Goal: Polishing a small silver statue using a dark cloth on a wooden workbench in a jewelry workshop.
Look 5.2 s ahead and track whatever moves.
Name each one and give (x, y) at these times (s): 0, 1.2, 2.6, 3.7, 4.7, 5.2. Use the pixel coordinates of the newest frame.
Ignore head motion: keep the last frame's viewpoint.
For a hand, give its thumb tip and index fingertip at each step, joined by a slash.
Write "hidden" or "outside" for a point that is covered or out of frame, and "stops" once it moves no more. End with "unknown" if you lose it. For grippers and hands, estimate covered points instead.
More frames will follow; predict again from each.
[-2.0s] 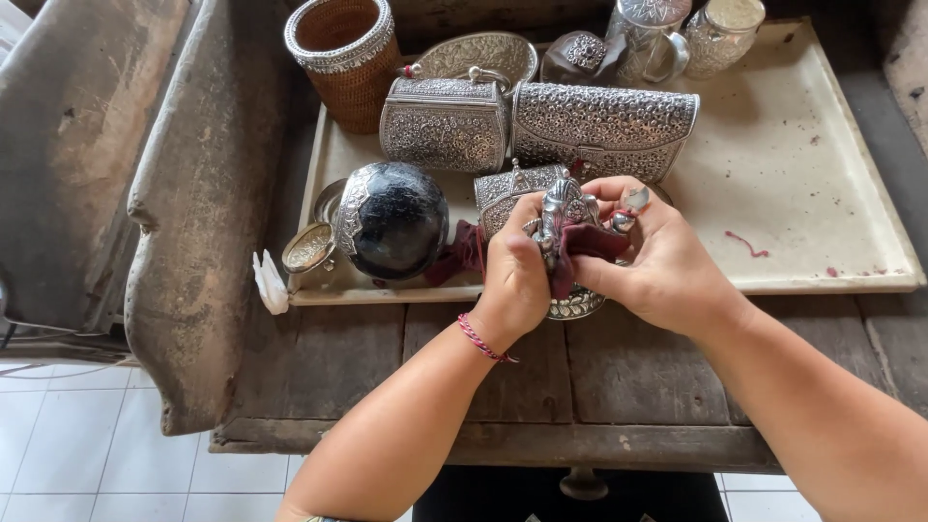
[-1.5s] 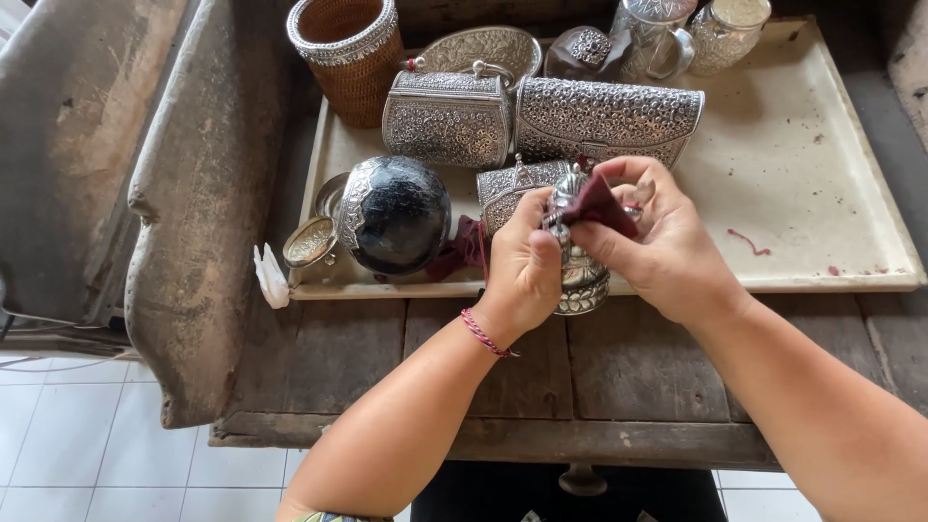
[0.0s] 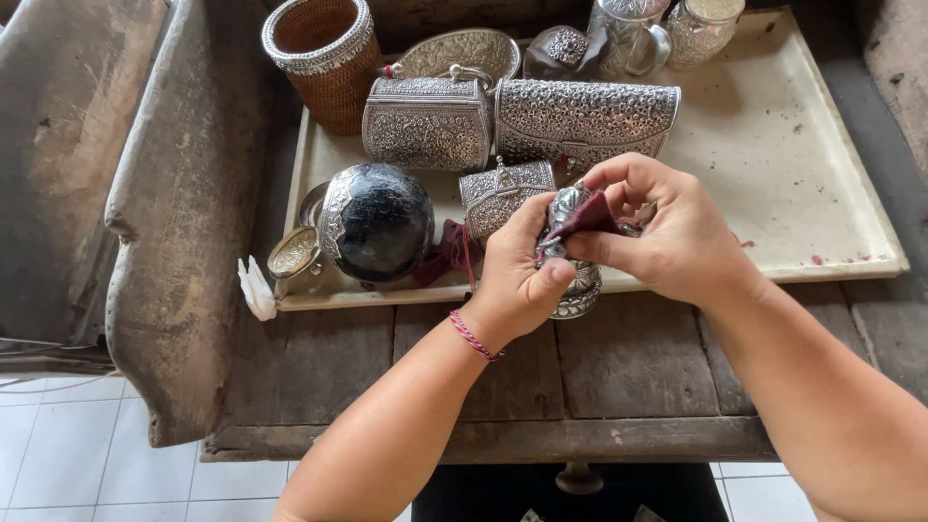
small silver statue: (567, 249) (578, 258) (565, 259) (565, 269) (563, 228) (571, 237)
maroon polishing cloth: (590, 218) (587, 192) (631, 189) (576, 198) (660, 146) (599, 201)
left hand: (564, 265)/(570, 200) (612, 276)/(583, 196) (534, 213)/(561, 207) (540, 201)/(563, 228) (527, 211)/(538, 168) (545, 226)/(545, 174)
right hand: (570, 248)/(581, 195) (574, 214)/(581, 203) (638, 216)/(619, 192) (579, 212)/(556, 202) (678, 140)/(666, 142) (569, 206)/(589, 165)

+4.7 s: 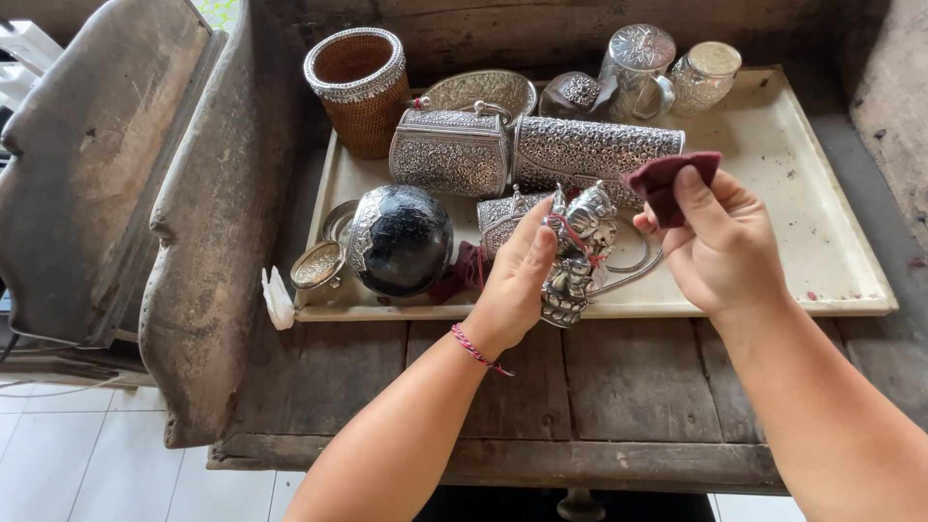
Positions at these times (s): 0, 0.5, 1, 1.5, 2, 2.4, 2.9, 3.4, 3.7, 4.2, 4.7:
maroon polishing cloth: (670, 183) (612, 230) (645, 215) (616, 249) (615, 227) (638, 174) (610, 227) (615, 220) (627, 224) (627, 225) (614, 218)
left hand: (546, 236)/(554, 198) (560, 252)/(560, 204) (542, 233)/(551, 195) (573, 251)/(564, 198) (565, 249)/(561, 203) (558, 235)/(562, 200) (565, 242)/(560, 199) (572, 255)/(557, 198) (560, 250)/(555, 203) (576, 259)/(556, 199) (579, 259)/(552, 199)
right hand: (687, 178)/(676, 180) (583, 234)/(603, 197) (641, 216)/(640, 208) (598, 271)/(587, 227) (599, 216)/(601, 198) (641, 186)/(650, 182) (597, 250)/(610, 216) (597, 221)/(591, 193) (600, 248)/(594, 196) (600, 234)/(591, 195) (590, 235)/(592, 184)

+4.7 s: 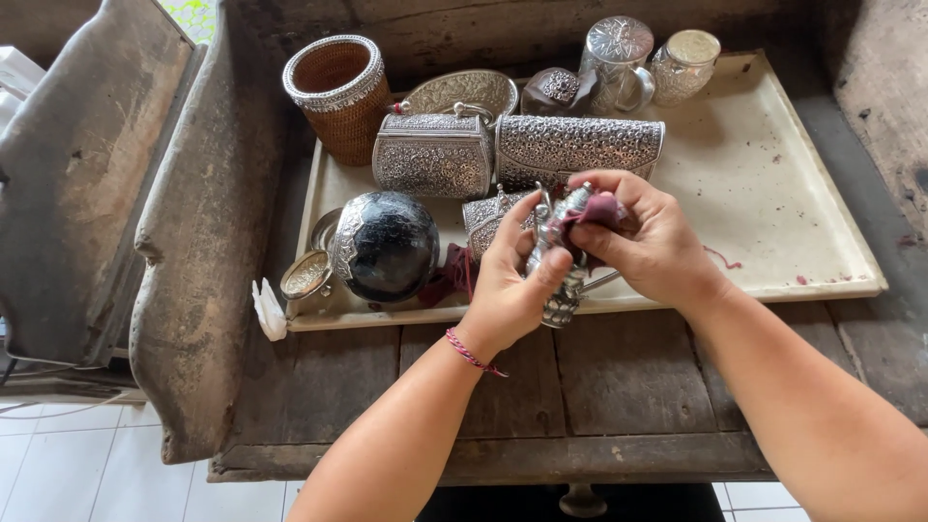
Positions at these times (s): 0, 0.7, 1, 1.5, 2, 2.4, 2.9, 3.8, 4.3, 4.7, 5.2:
small silver statue: (563, 252) (555, 246) (555, 247) (542, 243) (538, 242) (542, 240) (541, 240) (558, 240) (557, 240) (543, 234) (539, 234)
maroon polishing cloth: (596, 213) (584, 213) (580, 220) (568, 251) (580, 261) (561, 262) (565, 271) (567, 275) (627, 217) (557, 272) (569, 264)
left hand: (563, 256)/(535, 196) (538, 240)/(524, 189) (542, 241)/(533, 190) (517, 221)/(548, 193) (517, 222)/(551, 203) (520, 223)/(549, 225) (528, 215)/(541, 184) (546, 227)/(544, 180) (530, 273)/(539, 231) (516, 240)/(547, 188) (514, 245)/(515, 185)
right hand: (573, 231)/(573, 180) (568, 233)/(566, 188) (558, 237)/(566, 185) (545, 266)/(544, 192) (556, 293)/(548, 189) (521, 279)/(541, 218) (539, 282)/(549, 216) (529, 272)/(546, 201) (611, 204)/(620, 211) (555, 268)/(576, 229) (569, 258)/(573, 235)

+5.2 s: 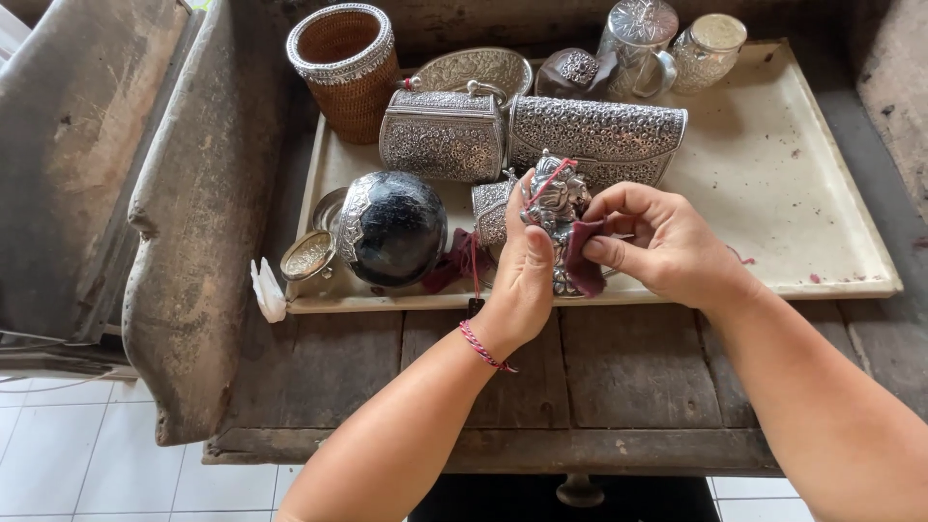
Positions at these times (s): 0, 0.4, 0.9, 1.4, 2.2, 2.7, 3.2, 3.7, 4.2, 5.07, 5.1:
small silver statue: (557, 223) (567, 223) (567, 223) (566, 229) (570, 242) stops
maroon polishing cloth: (584, 255) (580, 239) (584, 246) (587, 265) (589, 233) (592, 239) (601, 220) (597, 229) (618, 228) (608, 233) (610, 228)
left hand: (533, 234)/(533, 171) (542, 250)/(533, 172) (549, 259)/(541, 169) (536, 245)/(556, 169) (556, 250)/(554, 172) (561, 257)/(555, 179) (580, 243)/(575, 176) (575, 240)/(581, 184) (570, 243)/(565, 172) (542, 208)/(571, 193) (543, 209)/(572, 196)
right hand: (584, 250)/(589, 226) (578, 237)/(592, 230) (563, 257)/(598, 221) (567, 264)/(577, 206) (568, 229)/(578, 213) (572, 232)/(584, 211) (577, 218)/(592, 185) (598, 218)/(583, 179) (613, 227)/(581, 181) (587, 227)/(581, 187) (584, 225)/(581, 185)

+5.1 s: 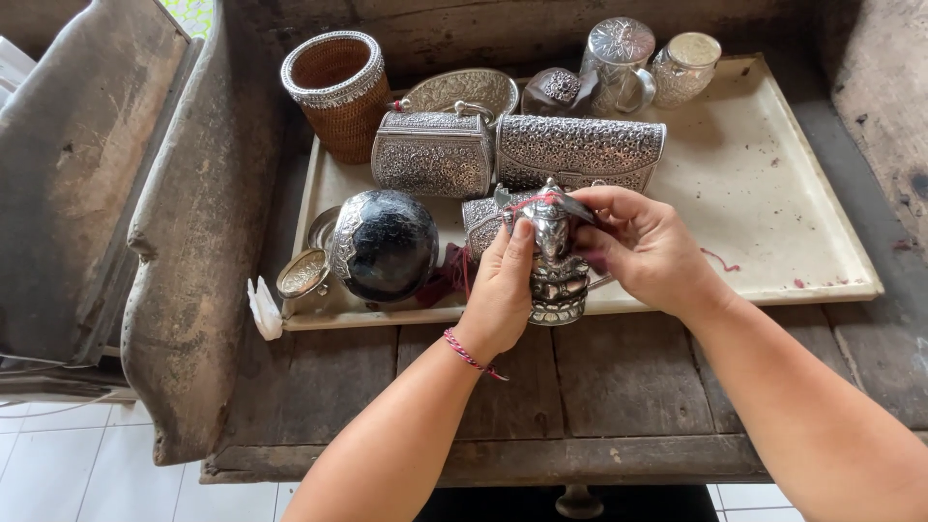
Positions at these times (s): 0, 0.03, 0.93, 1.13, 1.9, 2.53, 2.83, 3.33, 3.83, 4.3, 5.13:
small silver statue: (554, 255) (557, 256) (577, 289) (576, 280) (574, 276) (586, 281) (582, 280) (556, 256) (564, 261) (553, 253) (545, 254)
maroon polishing cloth: (593, 244) (595, 239) (589, 242) (604, 231) (582, 219) (601, 224) (604, 225) (597, 203) (597, 193) (591, 198) (576, 207)
left hand: (528, 222)/(556, 206) (530, 223)/(558, 208) (562, 251)/(580, 253) (553, 247)/(550, 273) (564, 241)/(573, 247) (585, 259)/(584, 255) (570, 255)/(575, 261) (525, 225)/(553, 245) (537, 233)/(553, 252) (521, 211)/(550, 208) (516, 209)/(549, 202)
right hand: (573, 238)/(565, 200) (570, 236)/(566, 198) (589, 217)/(588, 229) (600, 211)/(590, 246) (592, 252)/(600, 188) (603, 211)/(601, 237) (611, 229)/(601, 227) (599, 192)/(585, 177) (597, 175)/(592, 208) (574, 193)/(574, 203) (564, 222)/(576, 205)

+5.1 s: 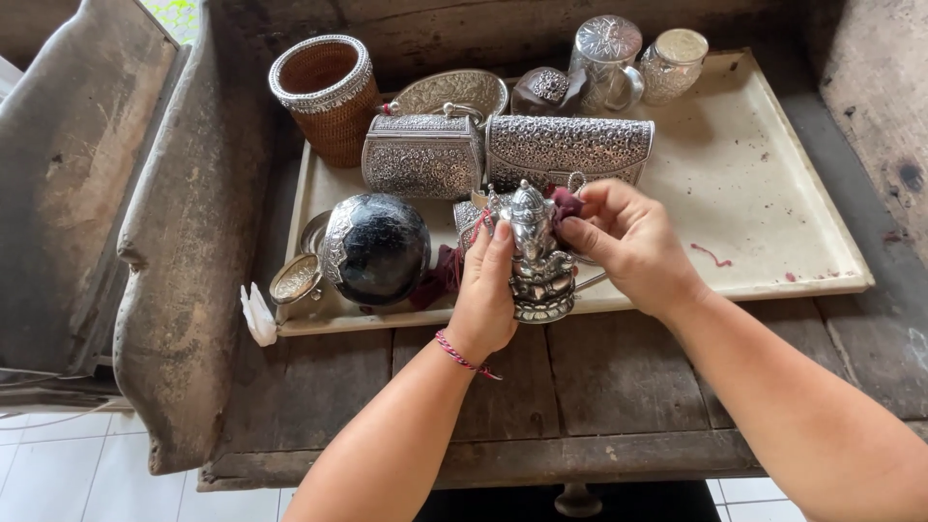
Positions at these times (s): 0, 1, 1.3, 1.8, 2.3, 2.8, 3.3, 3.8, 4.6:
small silver statue: (536, 255) (533, 260) (545, 262) (525, 253) (555, 272) (556, 260) (554, 265) (543, 261) (555, 273)
maroon polishing cloth: (567, 207) (573, 221) (592, 217) (609, 194) (606, 233) (583, 220) (577, 233) (566, 226) (597, 238)
left hand: (506, 211)/(540, 204) (496, 223)/(550, 214) (510, 228)/(553, 217) (479, 221)/(550, 227) (526, 234)/(555, 223) (523, 231)/(542, 241) (524, 234)/(544, 239) (511, 219)/(545, 217) (535, 223)/(566, 221)
right hand: (556, 222)/(567, 205) (570, 231)/(559, 242) (574, 212)/(564, 228) (598, 189)/(608, 188) (575, 238)/(574, 224) (582, 205)/(569, 208) (574, 226)/(565, 213) (560, 234)/(556, 191) (578, 262)/(564, 204)

